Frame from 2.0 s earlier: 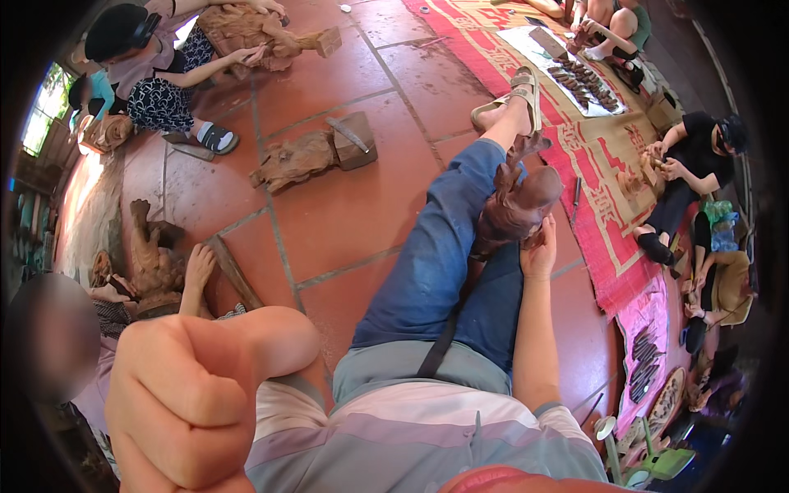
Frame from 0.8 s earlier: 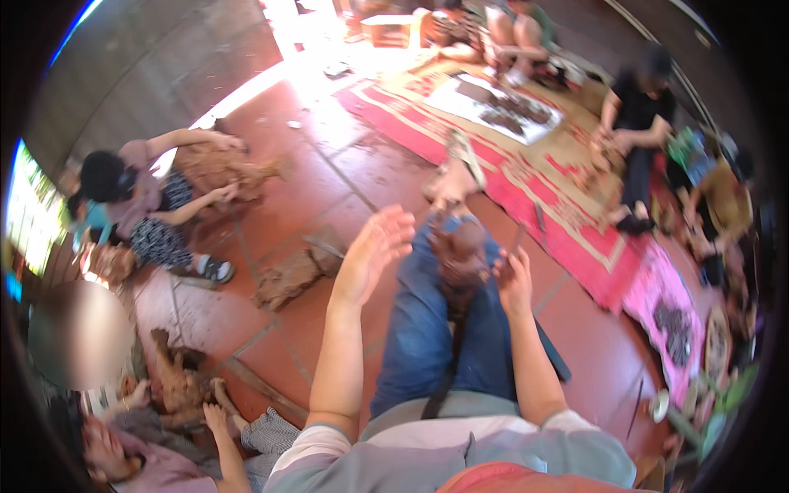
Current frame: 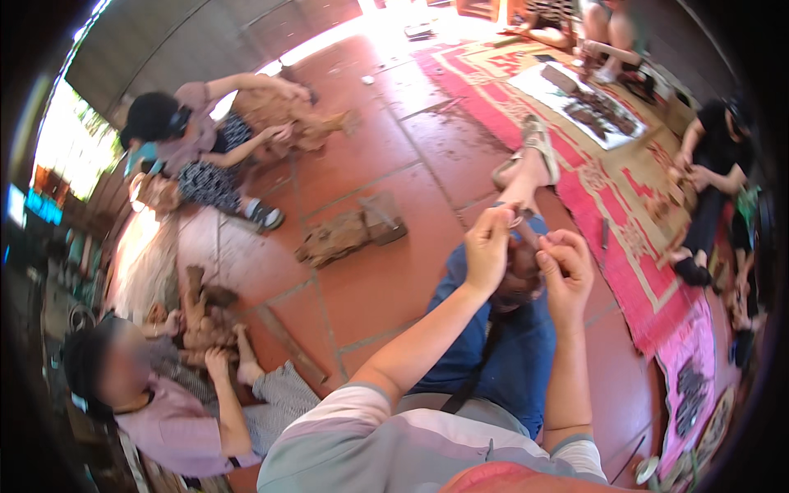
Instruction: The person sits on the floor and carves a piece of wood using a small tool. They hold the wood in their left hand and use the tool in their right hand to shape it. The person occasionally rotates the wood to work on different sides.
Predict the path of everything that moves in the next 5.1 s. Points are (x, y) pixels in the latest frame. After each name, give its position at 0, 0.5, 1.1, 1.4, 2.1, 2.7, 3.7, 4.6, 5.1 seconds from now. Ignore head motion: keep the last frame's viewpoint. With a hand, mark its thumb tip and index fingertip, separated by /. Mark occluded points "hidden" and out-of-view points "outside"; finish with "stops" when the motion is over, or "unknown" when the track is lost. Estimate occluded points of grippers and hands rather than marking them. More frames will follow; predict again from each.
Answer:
carved wooden figurine: (518, 269) (518, 265) (515, 260) (520, 259) (509, 262) (511, 260) (514, 262) (513, 258) (529, 249)
small brown stick-shaped sanding tool: (528, 233) (522, 261) (527, 239) (552, 263) (507, 233) (520, 230) (516, 232) (533, 246) (540, 263)
left hand: (504, 209)/(513, 208) (500, 207)/(511, 206) (486, 203)/(503, 199) (487, 201)/(503, 197) (481, 201)/(498, 196) (484, 202)/(502, 198) (478, 198)/(499, 192) (465, 192)/(489, 188) (508, 168)/(528, 185)
right hand: (540, 257)/(542, 253) (533, 277)/(539, 273) (543, 262)/(547, 259) (557, 278)/(555, 278) (534, 258)/(537, 251) (535, 255)/(535, 249) (534, 257)/(536, 246) (539, 262)/(535, 261) (547, 276)/(548, 270)

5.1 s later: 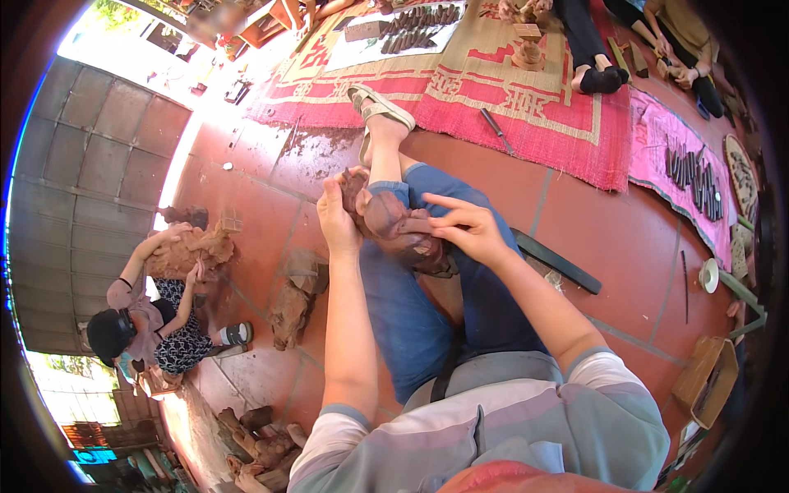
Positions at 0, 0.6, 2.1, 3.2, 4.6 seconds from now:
small brown stick-shaped sanding tool: (418, 224) (439, 235) (357, 187) (423, 237) (453, 154)
left hand: (320, 181)/(353, 173) (330, 164)/(364, 164) (325, 178)/(353, 172) (329, 175)/(365, 176) (334, 179)/(369, 177)
right hand: (433, 229)/(430, 223) (450, 242)/(450, 234) (389, 212)/(386, 194) (436, 249)/(430, 237) (470, 167)/(460, 152)

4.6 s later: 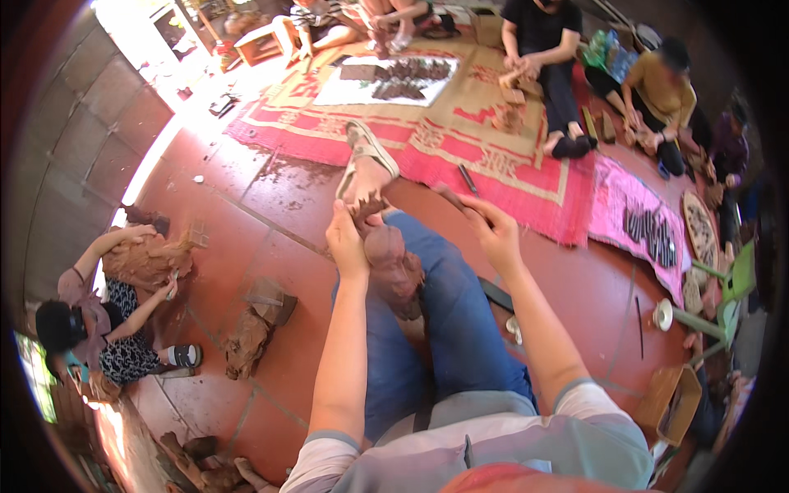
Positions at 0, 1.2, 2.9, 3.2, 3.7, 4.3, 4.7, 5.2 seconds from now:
small brown stick-shaped sanding tool: (454, 200) (389, 169) (396, 205) (416, 173) (400, 180) (419, 188) (401, 194) (441, 184)
left hand: (336, 203)/(368, 208) (346, 198)/(369, 205) (349, 202)/(374, 205) (360, 195)/(386, 204) (362, 195)/(386, 205) (360, 192)/(385, 199) (355, 195)/(382, 203) (356, 191)/(388, 201)
right hand: (467, 213)/(460, 199) (422, 174)/(413, 168) (424, 185)/(418, 178) (440, 175)/(436, 167) (425, 180)/(421, 172) (441, 186)/(438, 181) (427, 185)/(422, 180) (456, 187)/(455, 181)

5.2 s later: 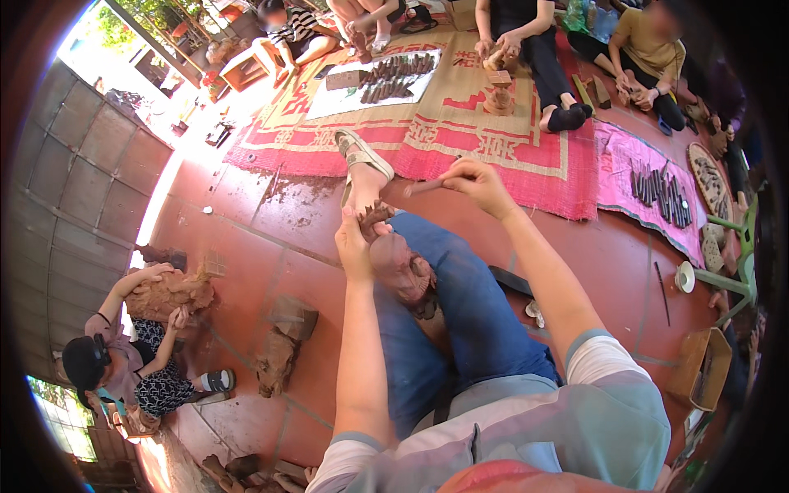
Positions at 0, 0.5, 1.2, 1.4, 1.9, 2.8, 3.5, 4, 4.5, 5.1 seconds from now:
small brown stick-shaped sanding tool: (425, 186) (434, 177) (362, 225) (421, 171) (445, 165) (364, 231) (425, 168) (397, 195) (394, 205) (442, 152)
left hand: (344, 209)/(377, 212) (331, 224)/(375, 213) (325, 224)/(374, 206) (319, 227)/(363, 213) (324, 223)/(367, 215) (323, 225)/(364, 212) (337, 227)/(374, 216) (335, 224)/(377, 224) (348, 213)/(390, 216) (343, 215)/(387, 214)
right hand: (442, 187)/(439, 180) (461, 170)/(449, 162) (389, 217)/(377, 210) (430, 171)/(424, 165) (458, 162)/(450, 155) (391, 206)/(382, 202) (447, 168)/(444, 161) (426, 190)/(420, 182) (418, 206)/(410, 198) (458, 171)/(453, 162)

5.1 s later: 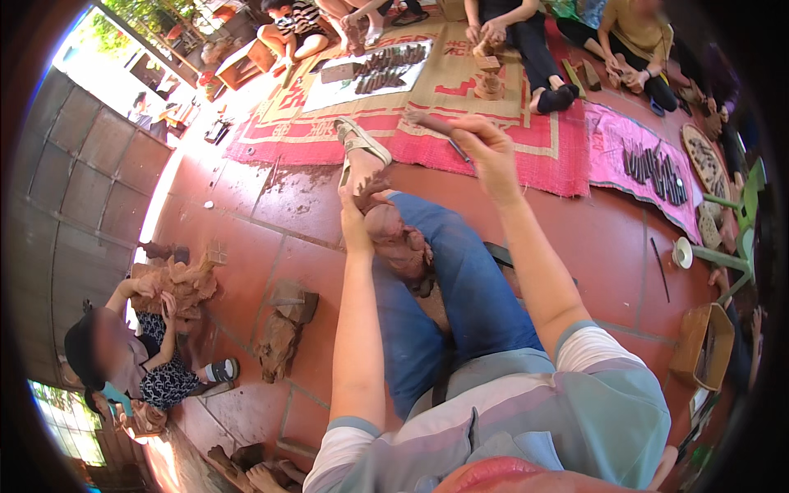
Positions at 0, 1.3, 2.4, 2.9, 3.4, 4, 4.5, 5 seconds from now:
carved wooden figurine: (394, 237) (392, 242) (393, 238) (370, 257) (381, 250) (391, 226) (392, 226) (390, 235)
small brown stick-shaped sanding tool: (432, 123) (377, 184) (444, 195) (458, 223) (464, 212) (449, 189) (425, 206) (392, 206)
left hand: (341, 188)/(383, 187) (335, 198)/(372, 200) (337, 192)/(367, 192) (318, 212)/(339, 213) (359, 261)/(362, 247) (410, 225)/(338, 210) (411, 238)/(364, 213) (406, 247)/(370, 215)
right hand: (447, 140)/(442, 132) (414, 184)/(407, 177) (466, 189)/(462, 182) (479, 231)/(476, 226) (481, 223)/(475, 217) (458, 192)/(458, 188) (438, 201)/(438, 198) (401, 207)/(403, 202)

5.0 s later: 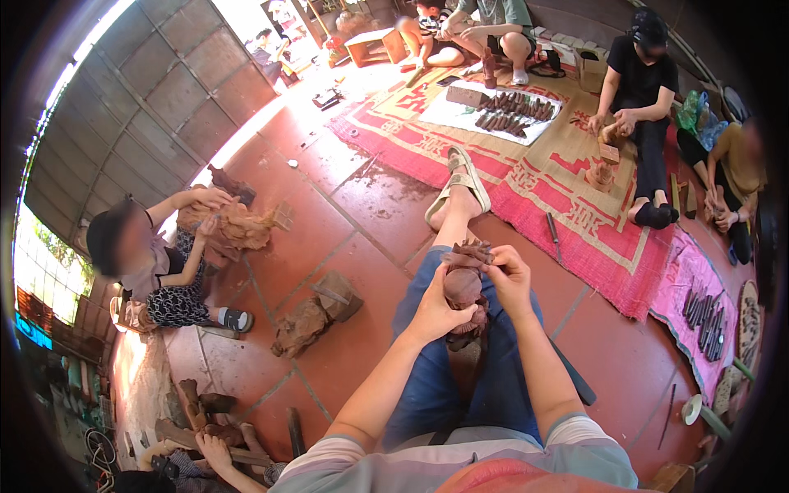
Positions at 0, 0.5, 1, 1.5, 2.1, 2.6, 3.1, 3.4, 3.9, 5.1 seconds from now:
carved wooden figurine: (465, 290) (479, 304) (479, 303) (471, 301) (469, 303) (476, 301) stops
small brown stick-shaped sanding tool: (478, 263) (511, 308) (509, 299) (519, 296) (508, 294) (524, 290) (514, 292) (514, 292) (510, 282) (504, 285)
left hand: (475, 307)/(455, 261) (482, 328)/(479, 274) (482, 326)/(476, 273) (476, 326)/(469, 275) (475, 327)/(467, 277) (481, 323)/(475, 271) (478, 328)/(482, 275) (479, 326)/(479, 272) (476, 326)/(477, 276) (477, 327)/(477, 279)
right hand: (486, 267)/(490, 264) (522, 313)/(528, 310) (514, 306)/(520, 303) (531, 308)/(535, 307) (522, 302)/(528, 303) (535, 295)/(541, 297) (509, 295)/(517, 297) (515, 291)/(520, 292) (503, 287)/(514, 283) (506, 291)/(515, 291)

